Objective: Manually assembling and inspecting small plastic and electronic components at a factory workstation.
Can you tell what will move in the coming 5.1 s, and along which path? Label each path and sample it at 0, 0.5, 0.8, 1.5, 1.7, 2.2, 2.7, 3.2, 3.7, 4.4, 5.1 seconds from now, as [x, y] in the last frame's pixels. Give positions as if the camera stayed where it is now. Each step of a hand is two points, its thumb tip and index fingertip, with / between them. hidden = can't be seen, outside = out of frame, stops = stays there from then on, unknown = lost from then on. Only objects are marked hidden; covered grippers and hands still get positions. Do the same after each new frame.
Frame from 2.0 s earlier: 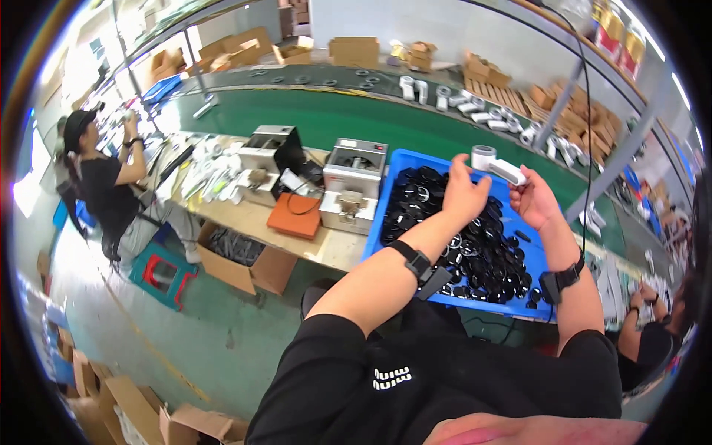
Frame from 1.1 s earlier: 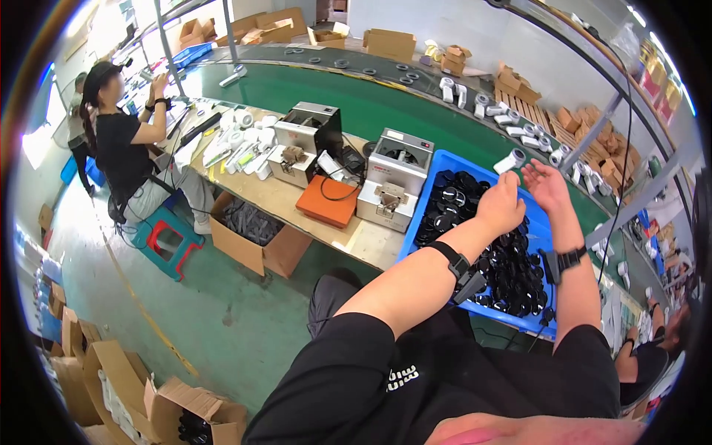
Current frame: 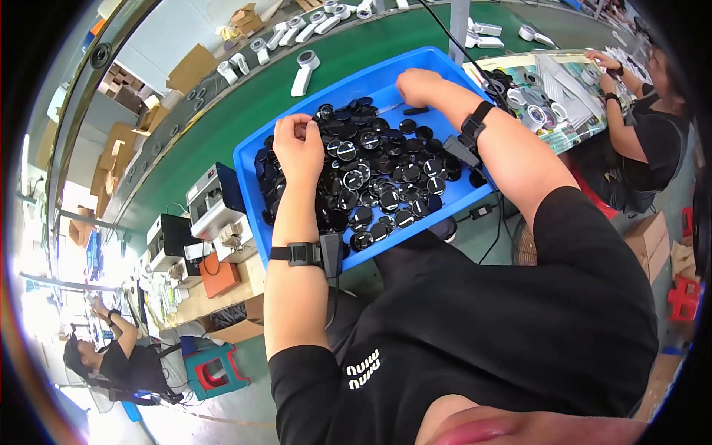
white handheld fan: [484, 42] [484, 42] [484, 42] [484, 42] [484, 42] [484, 42] [484, 42] [484, 42] [427, 35] [92, 392] [305, 150]
small clear-handled screwdriver: [389, 108] [394, 76] [391, 75] [388, 78] [387, 78] [412, 92] [400, 68] [437, 94] stops
left hand: [312, 123]/[310, 122] [326, 122]/[323, 120] [326, 119]/[323, 116] [334, 119]/[331, 115] [332, 119]/[329, 116] [335, 125]/[332, 121] [344, 127]/[342, 122] [377, 139]/[375, 134] [360, 126]/[351, 103] [326, 102]/[294, 74] [331, 126]/[309, 104]
right hand: [417, 98]/[410, 94] [397, 66]/[401, 62] [392, 58]/[394, 54] [393, 60]/[391, 53] [391, 70]/[389, 61] [405, 75]/[402, 74] [393, 75]/[391, 71] [427, 43]/[436, 38] [420, 43]/[424, 36] [365, 114]/[347, 84] [379, 144]/[364, 128]

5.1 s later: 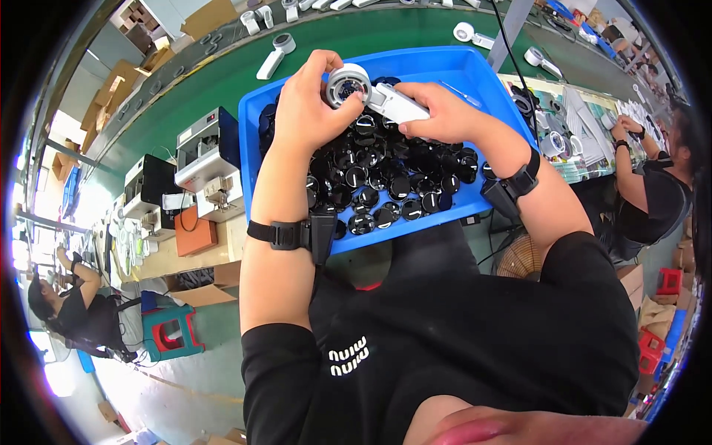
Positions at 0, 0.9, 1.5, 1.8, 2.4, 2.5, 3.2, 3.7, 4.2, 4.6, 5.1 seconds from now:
white handheld fan: [375, 96] [424, 84] [396, 87] [373, 77] [362, 71] [365, 67] [396, 86] [390, 95] [398, 59] [380, 60] [385, 76]
round black cover disc: hidden hidden hidden hidden [414, 105] [410, 85] hidden hidden hidden [402, 93] [402, 114]
left hand: [356, 95]/[338, 66] [341, 102]/[339, 73] [361, 79]/[336, 38] [350, 66]/[305, 27] [361, 77]/[320, 29] [358, 78]/[322, 30] [366, 89]/[358, 59] [365, 99]/[364, 65] [385, 93]/[347, 40] [381, 93]/[358, 35] [407, 135]/[409, 71]
right hand: [401, 127]/[387, 107] [397, 143]/[387, 118] [388, 120]/[370, 98] [403, 99]/[403, 95] [420, 106]/[420, 100] [418, 90]/[415, 85] [388, 133]/[400, 129] [388, 141]/[401, 132] [396, 92]/[390, 98] [413, 97]/[414, 85] [416, 123]/[415, 108]

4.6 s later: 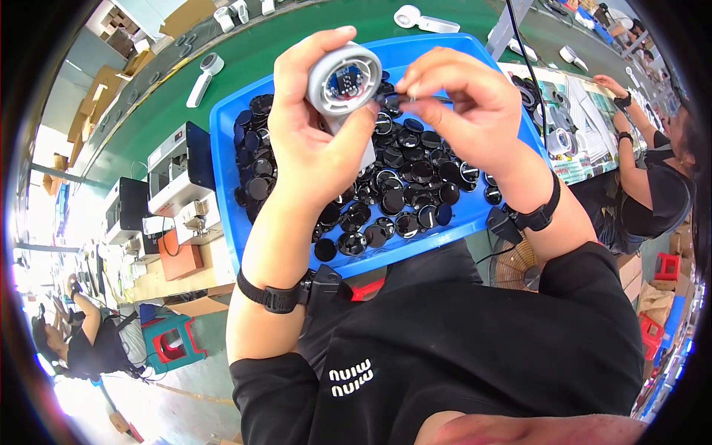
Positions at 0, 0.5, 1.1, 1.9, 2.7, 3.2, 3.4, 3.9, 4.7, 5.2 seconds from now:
white handheld fan: [349, 100] [359, 96] [369, 96] [367, 122] [375, 142] [375, 149] [392, 142] [389, 131] [258, 43] [259, 58]
round black cover disc: [393, 101] [393, 132] [403, 129] [410, 159] [424, 169] [433, 175] [437, 178] [390, 123] [256, 20] [254, 26]
left hand: [366, 99]/[332, 29] [400, 157]/[402, 76] [421, 148]/[413, 74] [424, 172]/[404, 96] [424, 177]/[396, 111] [423, 175]/[401, 101] [426, 179]/[407, 105] [381, 132]/[363, 68] [260, 41]/[261, 44] [261, 43]/[250, 35]
right hand: [407, 106]/[408, 91] [411, 141]/[411, 126] [410, 134]/[413, 119] [412, 159]/[426, 134] [414, 161]/[430, 146] [413, 164]/[441, 162] [429, 152]/[427, 90] [408, 131]/[379, 59] [377, 97]/[390, 55] [382, 121]/[388, 63]

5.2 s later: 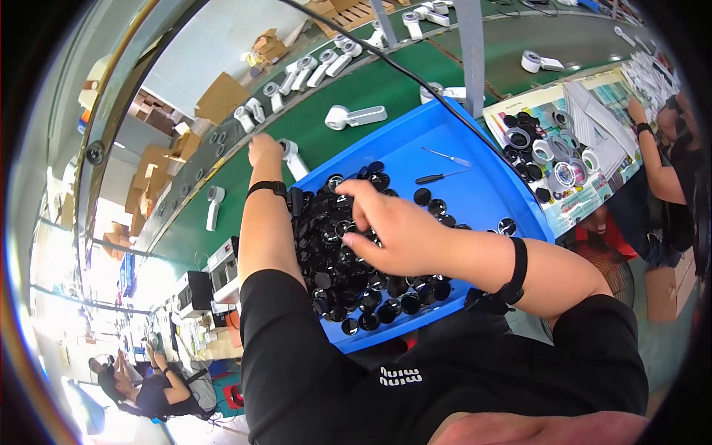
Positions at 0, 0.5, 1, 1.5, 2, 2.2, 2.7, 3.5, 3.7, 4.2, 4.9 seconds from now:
white handheld fan: [355, 117] [332, 112] [331, 259] [334, 253] [340, 255] [339, 253] [285, 260] [281, 280] [287, 279] [293, 274] [289, 289]
round black cover disc: [250, 158] [243, 184] [234, 227] stops
round black cover disc: hidden hidden hidden hidden hidden hidden [414, 186] [321, 284] [317, 283] [313, 287] [319, 303]
left hand: [273, 146]/[262, 140] [317, 126]/[313, 103] [311, 216]/[307, 209] [324, 234]/[307, 204] [336, 245]/[316, 214] [333, 238]/[317, 205] [290, 221]/[271, 186] [325, 288]/[274, 209] [334, 299]/[278, 218] [347, 292]/[275, 231] [339, 305]/[271, 268]
right hand: [352, 242]/[345, 190] [358, 211]/[357, 176] [344, 260]/[332, 241] [357, 258]/[348, 232] [368, 262]/[357, 235] [358, 263]/[351, 236] [427, 185]/[416, 177] [363, 253]/[341, 267] [363, 258]/[338, 268] [370, 264]/[333, 275] [361, 287]/[350, 278]

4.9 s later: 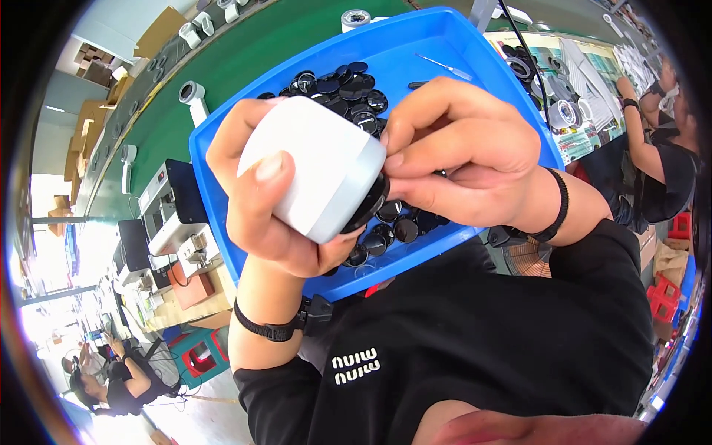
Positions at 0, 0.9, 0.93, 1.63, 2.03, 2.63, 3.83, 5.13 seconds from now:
white handheld fan: [315, 167] [343, 168] [345, 173] [337, 26] [242, 34] [180, 118] stops
white handheld fan: [359, 20] [359, 20] [359, 20] [359, 20] [359, 20] outside [303, 176] [270, 194]
round black cover disc: [367, 202] [367, 194] [365, 194] [307, 4] [251, 35] [175, 100] stops
left hand: [369, 216]/[265, 126] [357, 207]/[291, 122] [353, 204]/[296, 110] [319, 93]/[295, 81] [246, 64]/[228, 74] [317, 51]/[316, 26] [313, 143]/[300, 102] [238, 134]/[263, 68]
right hand: [394, 189]/[393, 167] [380, 182]/[342, 114] [381, 182]/[333, 109] [391, 28]/[392, 14] [381, 46]/[384, 18] [380, 47]/[382, 22] [349, 163]/[349, 155] [440, 120]/[434, 104]

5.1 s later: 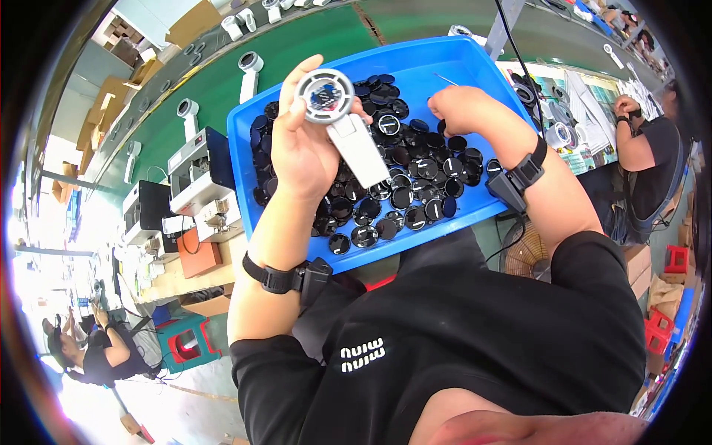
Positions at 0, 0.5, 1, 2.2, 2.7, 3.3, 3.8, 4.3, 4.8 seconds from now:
white handheld fan: [342, 122] [344, 113] [360, 114] [375, 132] [368, 137] [368, 138] [362, 139] [351, 142] [360, 150]
round black cover disc: [444, 126] [410, 88] [401, 132] [399, 152] [402, 160] [402, 161] [400, 160] [398, 151] [405, 156]
left hand: [299, 101]/[320, 61] [329, 119]/[331, 57] [374, 155]/[343, 64] [398, 182]/[367, 90] [401, 180]/[349, 84] [404, 181]/[360, 87] [404, 168]/[364, 92] [395, 156]/[345, 81] [397, 160]/[356, 93]
right hand: [450, 134]/[446, 118] [423, 108]/[400, 73] [407, 137]/[399, 122] [412, 161]/[413, 138] [418, 161]/[417, 147] [418, 161]/[415, 150] [416, 161]/[415, 142] [416, 147]/[421, 132] [407, 153]/[420, 135]

